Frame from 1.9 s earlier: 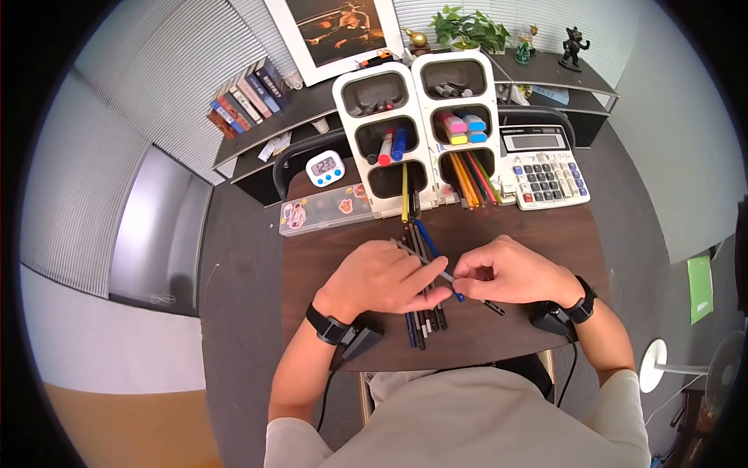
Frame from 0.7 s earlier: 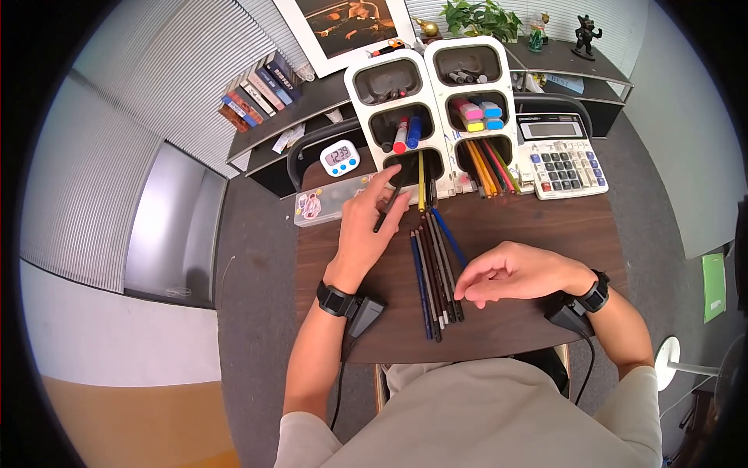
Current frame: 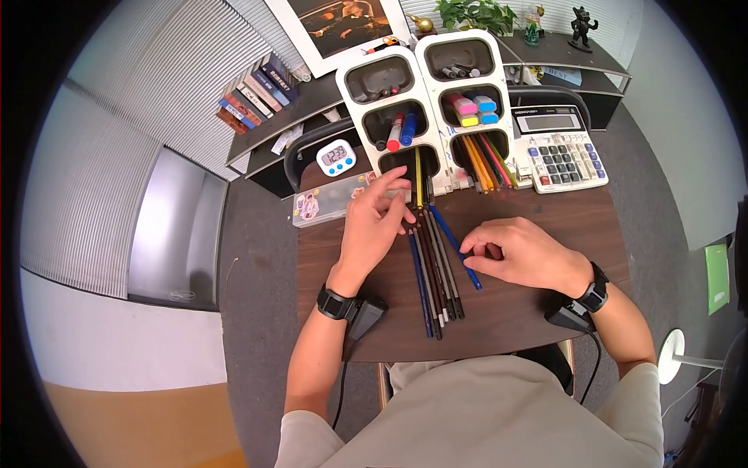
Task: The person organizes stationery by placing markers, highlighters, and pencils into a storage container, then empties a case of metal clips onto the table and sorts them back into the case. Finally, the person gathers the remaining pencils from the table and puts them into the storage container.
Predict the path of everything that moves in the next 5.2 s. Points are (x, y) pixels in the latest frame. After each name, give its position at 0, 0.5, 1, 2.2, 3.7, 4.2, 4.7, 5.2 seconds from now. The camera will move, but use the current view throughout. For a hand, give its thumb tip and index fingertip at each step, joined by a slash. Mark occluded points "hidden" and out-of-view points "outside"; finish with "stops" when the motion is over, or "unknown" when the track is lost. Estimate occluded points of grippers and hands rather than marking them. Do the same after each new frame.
bright blue pencil: (456, 247) (469, 234) (440, 246) (400, 198) (404, 183) stops
gray pencil with black end: (445, 262) (445, 262) (445, 262) (445, 262) (451, 262) (476, 237) (460, 241) (438, 212)
left hand: (403, 194)/(403, 169) (393, 190)/(395, 168) (456, 272)/(443, 249) (400, 216)/(404, 193) (396, 203)/(400, 182) (398, 204)/(399, 191) (451, 260)/(448, 237) (410, 226)/(413, 206)
right hand: (472, 268)/(470, 253) (493, 255)/(502, 248) (486, 272)/(489, 269) (469, 269)/(462, 267) (466, 281)/(449, 267) (486, 253)/(480, 238) (480, 254)/(471, 244) (488, 237)/(460, 214)

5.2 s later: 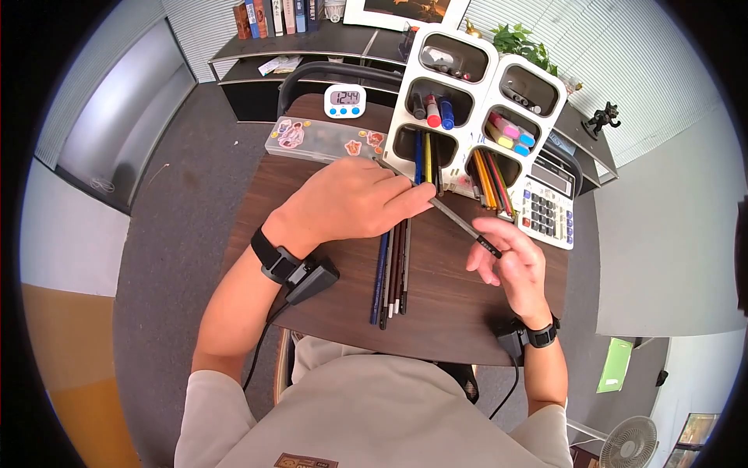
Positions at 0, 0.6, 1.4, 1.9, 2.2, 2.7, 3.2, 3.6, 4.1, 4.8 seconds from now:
gray pencil with black end: (439, 205) (429, 199) (408, 154) (412, 162) (410, 164) hidden hidden hidden hidden hidden
dark brown pencil with silver end: (401, 255) (401, 255) (401, 255) (401, 255) (401, 255) (401, 255) (409, 256) (427, 251) (442, 245) (442, 241)
gray pencil with black end: (407, 254) (407, 254) (407, 254) (407, 254) (407, 254) (405, 255) (413, 255) (432, 250) (420, 266) (401, 290)
left hand: (412, 206)/(432, 188) (410, 210)/(442, 199) (397, 168)/(410, 150) (397, 167)/(413, 154) (395, 167)/(410, 156) (402, 171)/(416, 157) (402, 172)/(418, 158) (398, 159)/(412, 145) (404, 163)/(412, 151) (426, 245)/(438, 223)
right hand: (491, 251)/(470, 218) (473, 278)/(452, 249) (453, 278)/(438, 258) (439, 286)/(421, 263) (429, 300)/(405, 269) (428, 301)/(406, 278) (431, 287)/(416, 270) (431, 291)/(424, 276) (458, 262)/(457, 245) (458, 263)/(448, 242)

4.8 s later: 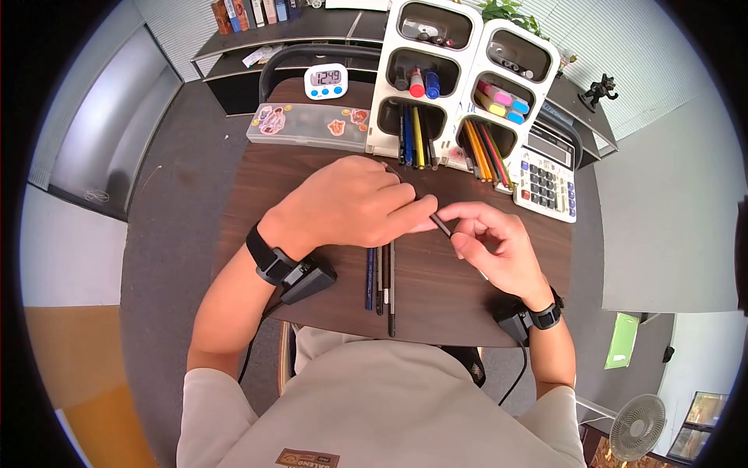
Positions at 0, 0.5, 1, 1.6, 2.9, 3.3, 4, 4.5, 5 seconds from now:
dark brown pencil with silver end: (435, 218) (421, 186) (413, 182) (402, 138) hidden hidden hidden hidden hidden
gray pencil with black end: (392, 275) (392, 275) (392, 275) (392, 275) (422, 247) (440, 232) (430, 195) (422, 188) (391, 151)
left hand: (418, 223)/(428, 199) (402, 202)/(432, 182) (396, 195)/(427, 182) (372, 149)/(395, 127) (372, 124)/(384, 112) (387, 142)/(396, 131) (396, 186)/(422, 162) (396, 197)/(432, 186) (377, 151)/(405, 134)
right hand: (453, 240)/(441, 219) (458, 262)/(444, 240) (458, 264)/(443, 238) (451, 254)/(438, 241) (427, 269)/(417, 245) (452, 244)/(446, 228) (466, 259)/(455, 225) (454, 282)/(444, 245) (460, 266)/(447, 247)

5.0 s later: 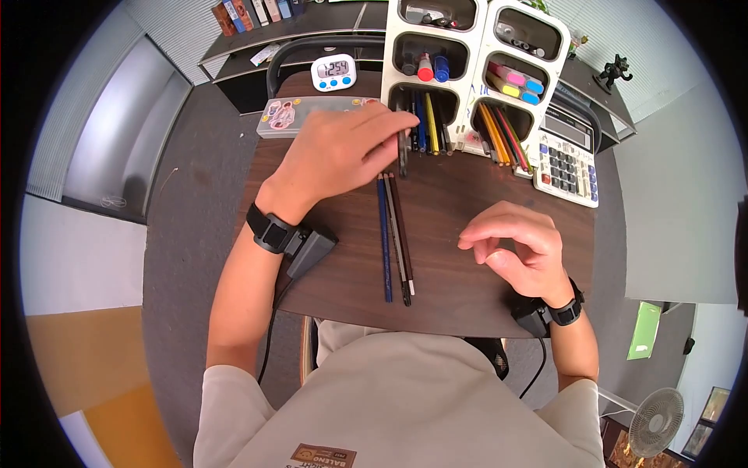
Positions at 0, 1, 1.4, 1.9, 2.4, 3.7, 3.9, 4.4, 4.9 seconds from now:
left hand: (389, 139)/(415, 120) (383, 117)/(396, 96) (413, 174)/(408, 124) (407, 160)/(411, 126) (408, 161)/(414, 127) (405, 158)/(413, 127) (405, 158)/(412, 127) (402, 157)/(412, 126) (406, 152)/(406, 113)
right hand: (479, 255)/(464, 235) (461, 230)/(447, 186) (457, 225)/(461, 152) (451, 228)/(456, 151) (447, 228)/(453, 151) (448, 229)/(456, 145) (448, 229)/(456, 146) (446, 228)/(452, 149) (428, 282)/(413, 260)

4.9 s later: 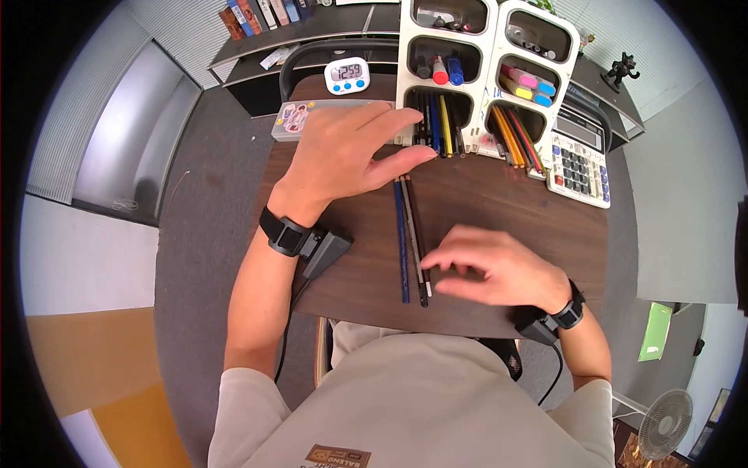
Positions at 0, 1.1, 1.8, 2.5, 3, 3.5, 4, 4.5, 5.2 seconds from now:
dark brown pencil with white end: (418, 235) (480, 194) (540, 170) (528, 144) (522, 142) (518, 142) stops
left hand: (422, 155)/(422, 116) (431, 179)/(433, 154) (431, 178)/(452, 148) (429, 174)/(450, 145) (431, 174)/(451, 146) (430, 174)/(450, 148) (432, 174)/(451, 147) (429, 172)/(447, 147) (421, 151)/(439, 128)
right hand: (445, 284)/(430, 262) (502, 207)/(492, 190) (583, 260)/(556, 237) (554, 178)/(544, 163) (541, 166)/(536, 151) (534, 166)/(531, 147) (537, 163)/(533, 143) (544, 162)/(536, 145) (450, 301)/(443, 278)

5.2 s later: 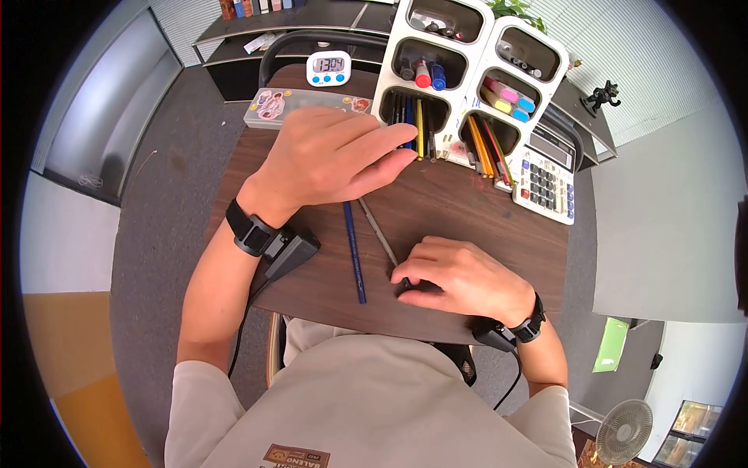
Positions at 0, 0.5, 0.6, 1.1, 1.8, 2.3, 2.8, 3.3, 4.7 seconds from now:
gray pencil with black end: (383, 240) (407, 216) (411, 211) (434, 217) (436, 196) (434, 139) (417, 133) hidden hidden
navy blue pencil: (353, 246) (353, 246) (353, 246) (353, 246) (353, 246) (353, 246) (353, 246) (354, 244) (467, 159)
left hand: (394, 151)/(417, 129) (391, 145)/(412, 126) (388, 141)/(408, 123) (381, 124)/(395, 107) (380, 117)/(380, 101) (403, 167)/(402, 105) (402, 157)/(411, 106) (403, 163)/(410, 112) (372, 145)/(399, 103)
right hand: (409, 303)/(403, 280) (445, 242)/(455, 237) (447, 235)/(456, 230) (494, 219)/(483, 215) (515, 231)/(490, 219) (461, 181)/(449, 162) (427, 165)/(426, 143) (365, 284)/(393, 259) (506, 191)/(485, 165)

